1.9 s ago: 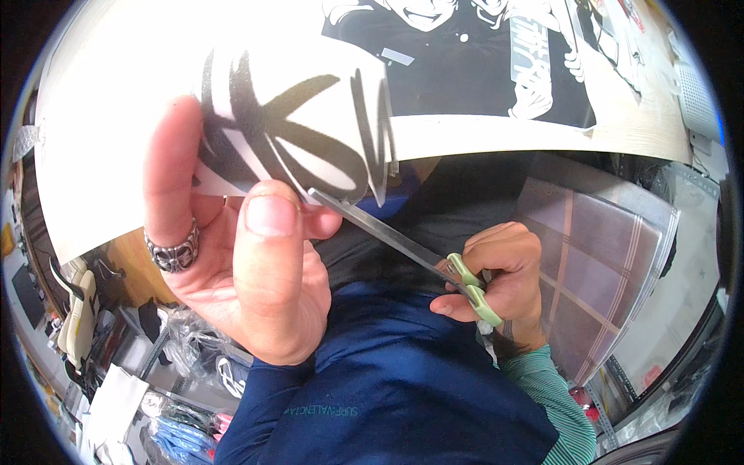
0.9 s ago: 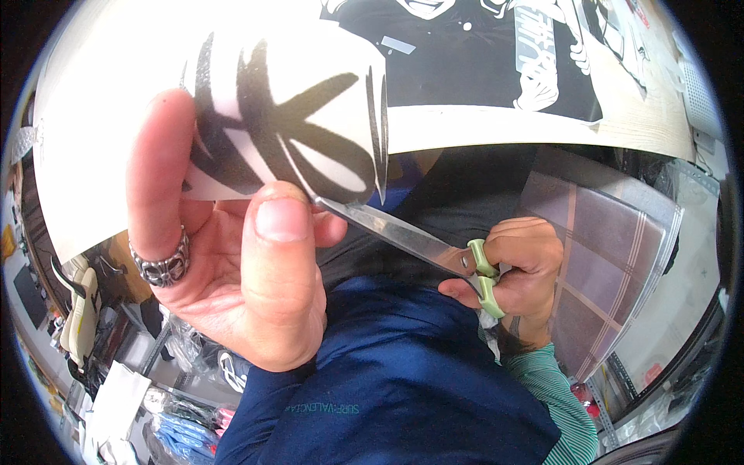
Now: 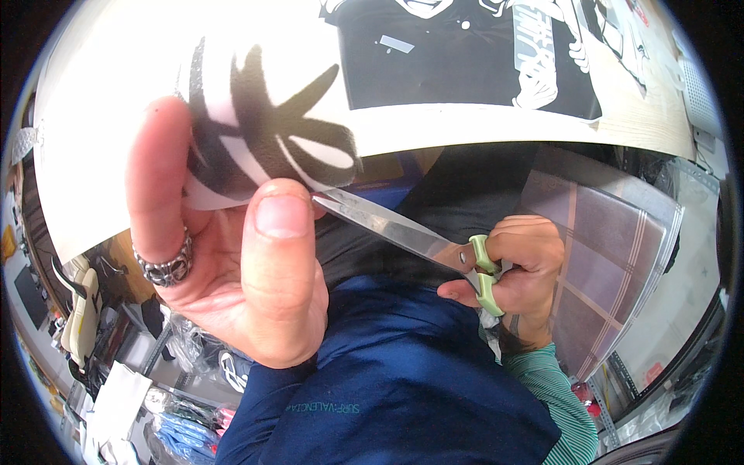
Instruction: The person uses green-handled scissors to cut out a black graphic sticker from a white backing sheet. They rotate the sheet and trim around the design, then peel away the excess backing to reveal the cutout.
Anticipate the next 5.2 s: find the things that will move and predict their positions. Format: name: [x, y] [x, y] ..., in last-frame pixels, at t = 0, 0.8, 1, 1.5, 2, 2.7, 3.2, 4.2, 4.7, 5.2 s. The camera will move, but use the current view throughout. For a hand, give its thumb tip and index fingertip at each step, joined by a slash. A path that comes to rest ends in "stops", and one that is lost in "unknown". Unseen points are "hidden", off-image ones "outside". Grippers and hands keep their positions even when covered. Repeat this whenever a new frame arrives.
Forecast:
green-handled scissors: [444, 251] [442, 249] [443, 247] [441, 242] [432, 258] [429, 257] [436, 251] stops
white sheet with black lettering: [265, 116] [284, 110] [290, 108] [290, 104] [274, 108] [263, 122] [280, 116] [288, 115] [310, 124] [307, 124]
left hand: [251, 231]/[141, 112] [269, 255]/[158, 101] [273, 244]/[164, 98] [282, 229]/[169, 88] [252, 248]/[145, 117] [270, 258]/[147, 147] [278, 253]/[143, 139] [296, 253]/[161, 134] [314, 270]/[175, 140] unknown
right hand: [442, 295]/[480, 259] [434, 302]/[470, 266] [434, 300]/[471, 265] [435, 301]/[475, 264] [434, 308]/[489, 280] [421, 309]/[484, 285] [425, 309]/[476, 276] unknown

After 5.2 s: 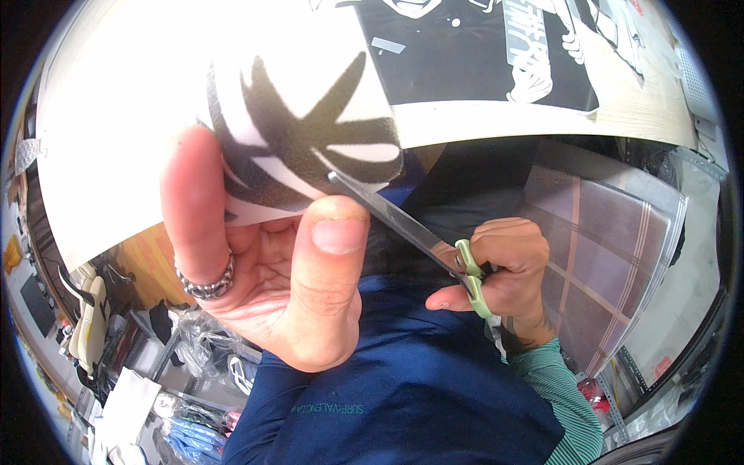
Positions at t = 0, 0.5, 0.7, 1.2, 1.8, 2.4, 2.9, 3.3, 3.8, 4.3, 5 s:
green-handled scissors: [436, 248] [435, 248] [433, 247] [431, 247] [428, 247] [426, 246] [422, 250] [421, 249] [420, 247] [421, 243] [558, 187]
white sheet with black lettering: [299, 127] [297, 127] [296, 127] [296, 126] [297, 126] [316, 128] [314, 133] [309, 129] [302, 124] [289, 116] [281, 111]

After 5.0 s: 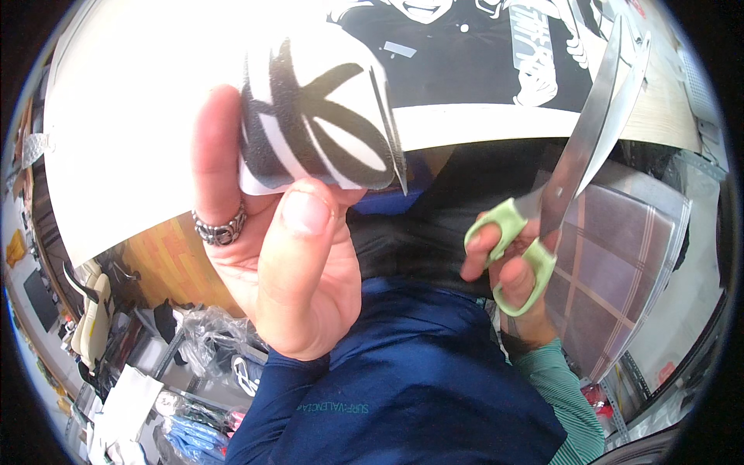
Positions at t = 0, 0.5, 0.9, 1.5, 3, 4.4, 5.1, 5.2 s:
green-handled scissors: [563, 186] [585, 136] [642, 183] [636, 181] [623, 189] [451, 302] stops
white sheet with black lettering: [300, 107] [372, 174] [389, 187] [399, 169] [410, 193] [283, 146] [273, 163] [273, 160]
left hand: [280, 227]/[196, 87] [274, 288]/[247, 113] [358, 313]/[262, 100] [371, 285]/[275, 105] [330, 301]/[229, 126] [235, 272]/[149, 157] [258, 286]/[163, 137] [263, 280]/[161, 141]
right hand: [495, 277]/[477, 240] [501, 210]/[420, 139] [508, 266]/[478, 160] [451, 283]/[445, 148] [458, 278]/[439, 172] [449, 348]/[487, 311] [455, 348]/[500, 313] [455, 348]/[498, 313]

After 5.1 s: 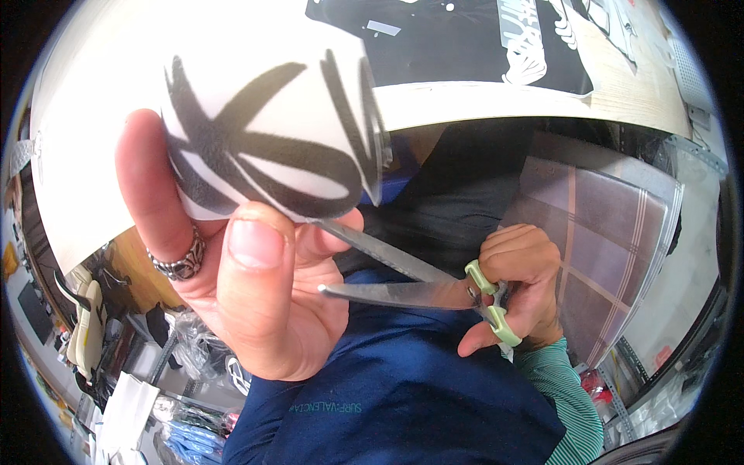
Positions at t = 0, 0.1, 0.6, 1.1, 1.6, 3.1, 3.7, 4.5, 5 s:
green-handled scissors: [444, 292] [442, 292] [434, 293] [440, 284] [446, 276] [439, 273] stops
white sheet with black lettering: [250, 134] [250, 132] [256, 147] [260, 153] [273, 139] [271, 145] [285, 138] [296, 128] [307, 130]
left hand: [235, 272]/[136, 112] [241, 265]/[135, 119] [269, 263]/[129, 133] [284, 253]/[130, 115] [280, 247]/[138, 103] [270, 254]/[112, 185] [335, 258]/[112, 183] [302, 247]/[127, 148] [313, 240]/[131, 149]
right hand: [452, 338]/[497, 300] [452, 338]/[495, 299] [455, 359]/[494, 298] [444, 332]/[500, 292] [445, 324]/[500, 285] [443, 321]/[500, 285] [443, 317]/[498, 287] [436, 312]/[497, 289] [435, 316]/[488, 291]

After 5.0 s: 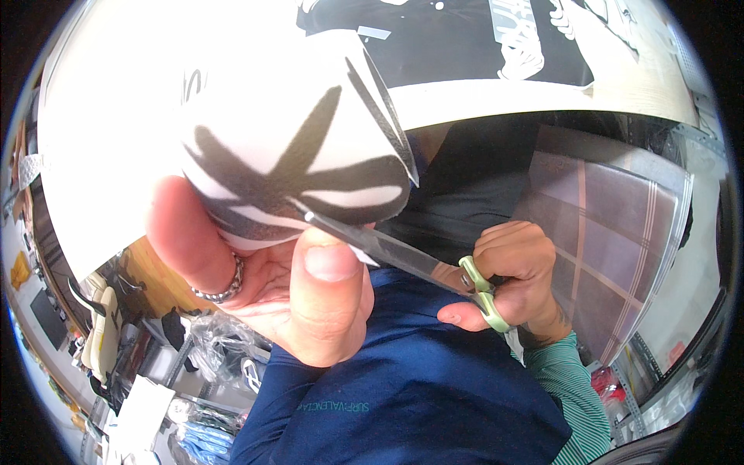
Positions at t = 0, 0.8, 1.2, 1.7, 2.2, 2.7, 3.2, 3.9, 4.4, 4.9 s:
green-handled scissors: [439, 272] [427, 273] [430, 268] [428, 265] [429, 275] [431, 279] [445, 290] [438, 287] [435, 278] [429, 277]
white sheet with black lettering: [281, 149] [267, 143] [273, 137] [274, 137] [274, 142] [281, 165] [289, 167] [294, 167] [282, 159] [274, 152]
left hand: [296, 250]/[127, 178] [314, 268]/[115, 206] [306, 249]/[140, 192] [291, 246]/[136, 193] [338, 288]/[126, 208] [360, 323]/[154, 233] [343, 293]/[119, 243] [339, 302]/[141, 254] [296, 304]/[145, 235] [208, 312]/[148, 200]
right hand: [438, 317]/[492, 292] [433, 315]/[489, 292] [433, 312]/[490, 292] [429, 313]/[489, 292] [436, 321]/[485, 295] [448, 335]/[488, 306] [458, 346]/[486, 316] [461, 352]/[481, 325] [448, 331]/[490, 309] [439, 323]/[486, 302]

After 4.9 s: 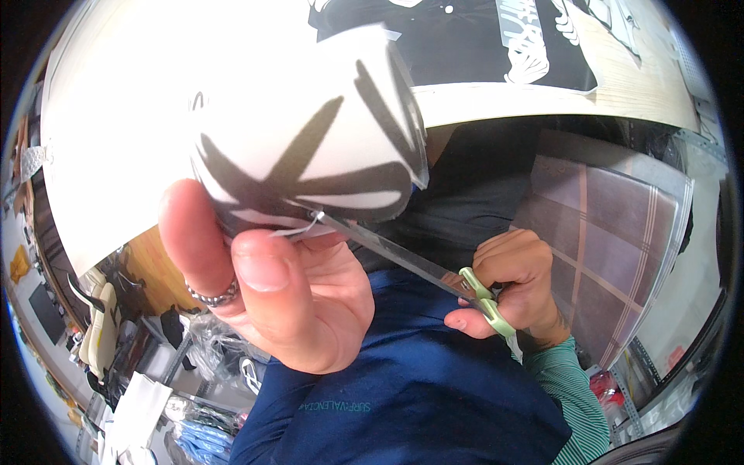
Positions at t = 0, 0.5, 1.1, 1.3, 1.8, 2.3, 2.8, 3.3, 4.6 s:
green-handled scissors: [436, 274] [438, 270] [440, 263] [448, 270] [515, 183] [528, 41] [447, 9] stops
white sheet with black lettering: [296, 142] [287, 142] [295, 143] [317, 172] [301, 156] [200, 168] [228, 162] [313, 144] [299, 126]
left hand: [221, 301]/[165, 184] [223, 310]/[176, 163] [210, 258]/[186, 156] [241, 269]/[199, 165] [240, 264]/[173, 176] [308, 255]/[150, 172] [354, 271]/[189, 195] [387, 275]/[272, 187] [374, 209]/[271, 117]
right hand: [444, 322]/[490, 301] [447, 315]/[495, 298] [446, 303]/[491, 290] [447, 310]/[487, 290] [471, 266]/[489, 256] [567, 101]/[574, 76] [403, 272]/[383, 187] [458, 238]/[408, 222] [418, 156]/[426, 139]

